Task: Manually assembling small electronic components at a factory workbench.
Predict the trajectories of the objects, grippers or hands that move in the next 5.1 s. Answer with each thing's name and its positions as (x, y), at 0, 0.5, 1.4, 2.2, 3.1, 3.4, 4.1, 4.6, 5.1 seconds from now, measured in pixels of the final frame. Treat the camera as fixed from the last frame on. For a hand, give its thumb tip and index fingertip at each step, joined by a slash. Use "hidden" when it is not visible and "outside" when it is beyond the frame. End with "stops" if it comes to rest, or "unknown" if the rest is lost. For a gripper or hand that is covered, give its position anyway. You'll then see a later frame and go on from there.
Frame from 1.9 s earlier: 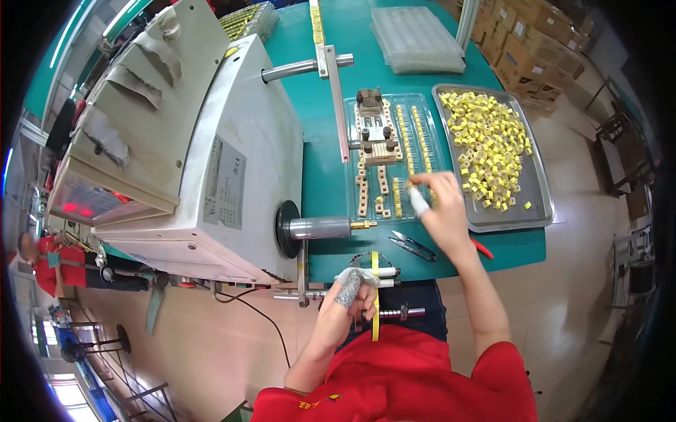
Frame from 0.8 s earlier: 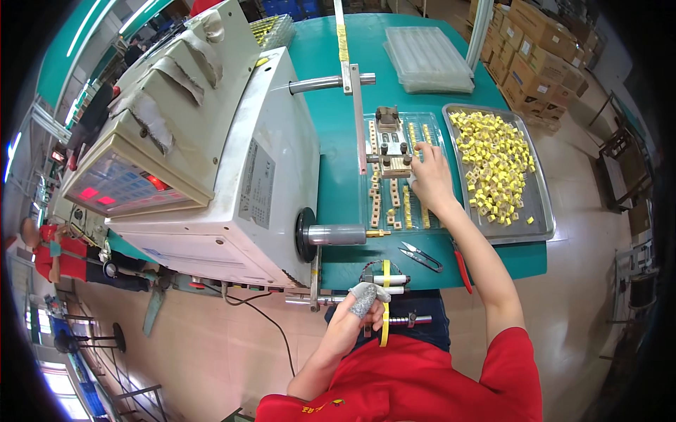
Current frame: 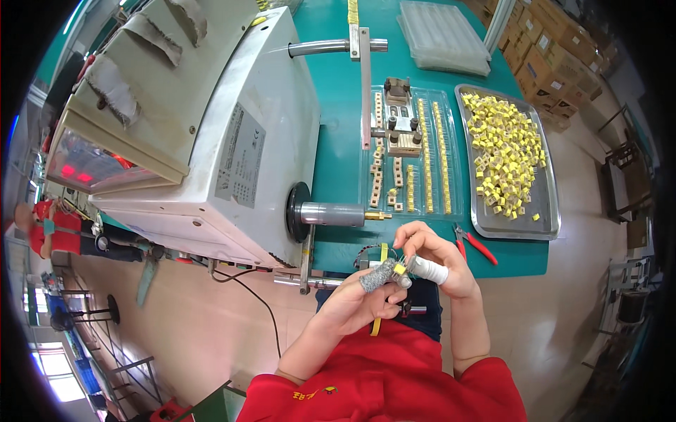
small yellow-taped transformer bobbin: (399, 269) (383, 264) (386, 273) (380, 280) (376, 279) (380, 278) (380, 281) (373, 275) (373, 277)
left hand: (380, 268)/(403, 268) (364, 265)/(385, 259) (370, 275)/(390, 264) (376, 285)/(382, 259) (368, 281)/(385, 264) (379, 286)/(387, 267) (377, 286)/(383, 265) (372, 279)/(370, 260) (371, 284)/(374, 260)
right hand: (411, 268)/(408, 259) (391, 280)/(398, 258) (383, 281)/(399, 264) (375, 298)/(386, 273) (367, 297)/(389, 270) (376, 283)/(391, 268) (384, 290)/(387, 272) (374, 282)/(387, 265) (378, 284)/(386, 274)

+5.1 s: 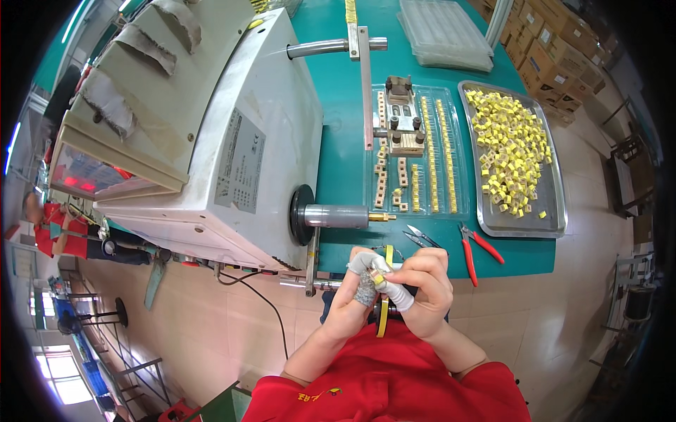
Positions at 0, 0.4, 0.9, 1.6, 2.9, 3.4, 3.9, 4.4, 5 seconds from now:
left hand: (376, 286)/(379, 261) (377, 290)/(387, 268) (368, 278)/(376, 259) (370, 283)/(386, 267) (384, 286)/(386, 278) (386, 289)/(387, 278) (379, 284)/(386, 268) (383, 283)/(384, 268) (376, 284)/(380, 271)
right hand: (383, 285)/(391, 276) (382, 286)/(393, 263) (388, 281)/(399, 259) (382, 294)/(391, 269) (386, 293)/(392, 280) (388, 294)/(391, 283) (381, 289)/(395, 273) stops

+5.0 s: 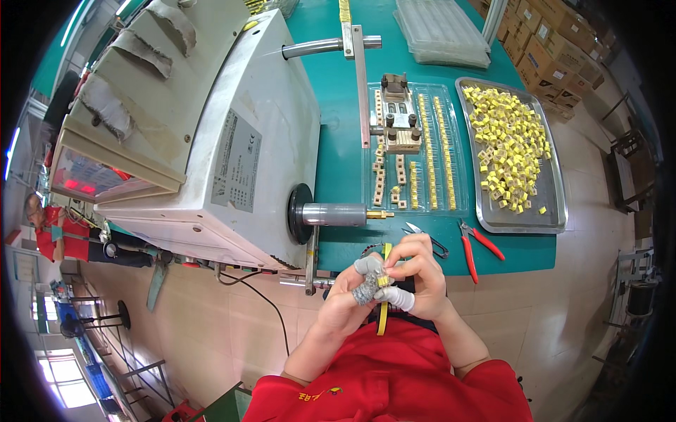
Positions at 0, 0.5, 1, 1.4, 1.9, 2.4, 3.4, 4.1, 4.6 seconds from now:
small yellow-taped transformer bobbin: (383, 281) (387, 282) (381, 278) (386, 279) (390, 282) (389, 278) (423, 160) (413, 158) (413, 158)
left hand: (375, 282)/(379, 269) (390, 284)/(381, 272) (379, 282)/(372, 268) (386, 280)/(377, 269) (390, 281)/(384, 269) (388, 277)/(381, 267) (363, 272)/(376, 279) (365, 280)/(376, 287) (371, 281)/(382, 285)
right hand: (379, 296)/(391, 271) (379, 300)/(391, 276) (375, 294)/(384, 273) (390, 298)/(396, 278) (395, 302)/(400, 280) (395, 295)/(400, 275) (430, 168)/(431, 158) (427, 154)/(422, 148) (429, 149)/(427, 141)

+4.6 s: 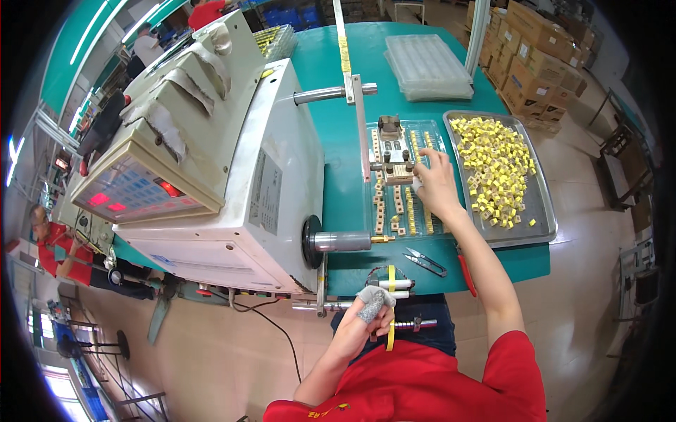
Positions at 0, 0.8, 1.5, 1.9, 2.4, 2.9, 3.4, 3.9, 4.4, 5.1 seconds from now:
small yellow-taped transformer bobbin: (418, 160) (392, 284) (390, 290) (386, 291) (385, 294) (387, 290) (387, 288) (387, 287) (389, 289) (380, 286)
left hand: (376, 299)/(387, 303) (377, 284)/(397, 278) (376, 294)/(388, 276) (376, 296)/(385, 272) (376, 299)/(381, 275) (377, 297)/(385, 276) (380, 291)/(383, 277) (381, 290)/(382, 277) (380, 290)/(387, 276) (369, 291)/(380, 275)
right hand: (421, 180)/(419, 173) (404, 285)/(406, 269) (392, 294)/(395, 284) (380, 309)/(391, 283) (391, 304)/(394, 290) (384, 293)/(397, 284) (390, 301)/(395, 283) (388, 302)/(396, 284) (383, 303)/(385, 274) (388, 301)/(392, 278)

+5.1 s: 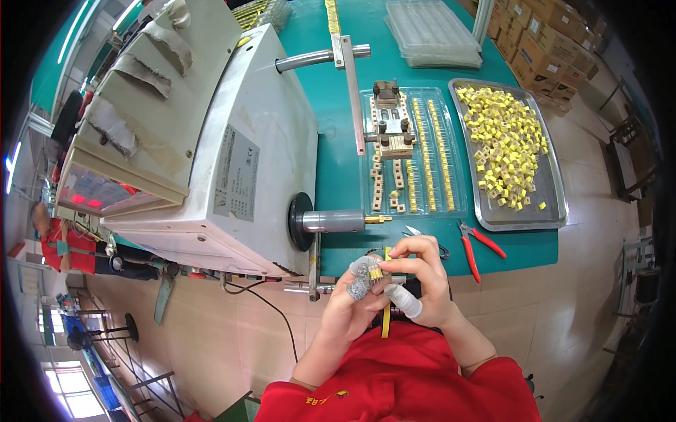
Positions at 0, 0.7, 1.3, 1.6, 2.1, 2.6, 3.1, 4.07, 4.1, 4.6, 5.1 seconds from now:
small yellow-taped transformer bobbin: (375, 272) (387, 285) (384, 284) (383, 281) (384, 277) (385, 283) (390, 287) (384, 278) (384, 278) (373, 273) (415, 152)
left hand: (363, 278)/(376, 260) (384, 288)/(390, 266) (383, 287)/(383, 269) (384, 285)/(383, 269) (375, 284)/(388, 262) (381, 286)/(384, 270) (387, 290)/(393, 274) (387, 280)/(381, 268) (387, 280)/(380, 268) (364, 269)/(375, 264) (359, 276)/(373, 274)
right hand: (384, 290)/(388, 266) (385, 285)/(398, 275) (389, 291)/(394, 281) (389, 291)/(393, 282) (379, 292)/(395, 268) (382, 296)/(397, 278) (385, 303)/(401, 280) (384, 291)/(396, 275) (384, 291)/(395, 275) (392, 277)/(382, 258) (424, 159)/(425, 151)

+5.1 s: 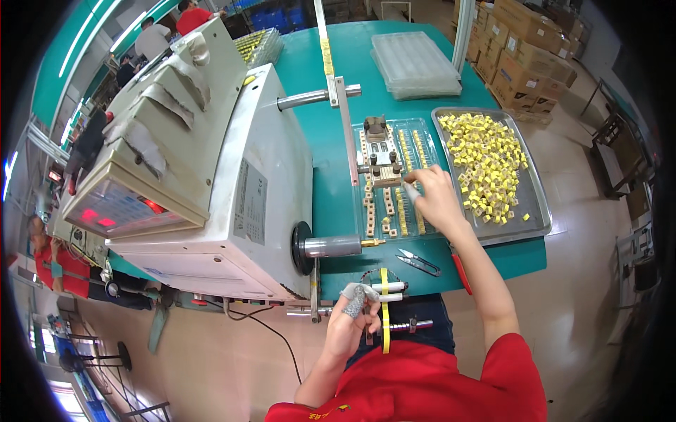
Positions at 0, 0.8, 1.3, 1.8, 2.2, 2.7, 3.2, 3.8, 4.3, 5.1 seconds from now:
small yellow-taped transformer bobbin: hidden (405, 153) (418, 201) (391, 289) (383, 285) (385, 294) (384, 294) (385, 299) (386, 293) (386, 293)
left hand: (358, 296)/(370, 294) (361, 298)/(376, 302) (351, 282)/(378, 294) (375, 284)/(399, 283) (368, 287)/(384, 277) (371, 297)/(387, 282) (368, 298)/(383, 278) (369, 302)/(382, 276) (370, 298)/(386, 282) (375, 297)/(384, 281)
right hand: (411, 187)/(412, 180) (408, 172)/(405, 165) (421, 207)/(428, 203) (402, 290)/(406, 282) (385, 295)/(395, 277) (381, 304)/(395, 286) (384, 312)/(394, 288) (394, 306)/(398, 287) (378, 304)/(397, 287) (386, 304)/(396, 289)

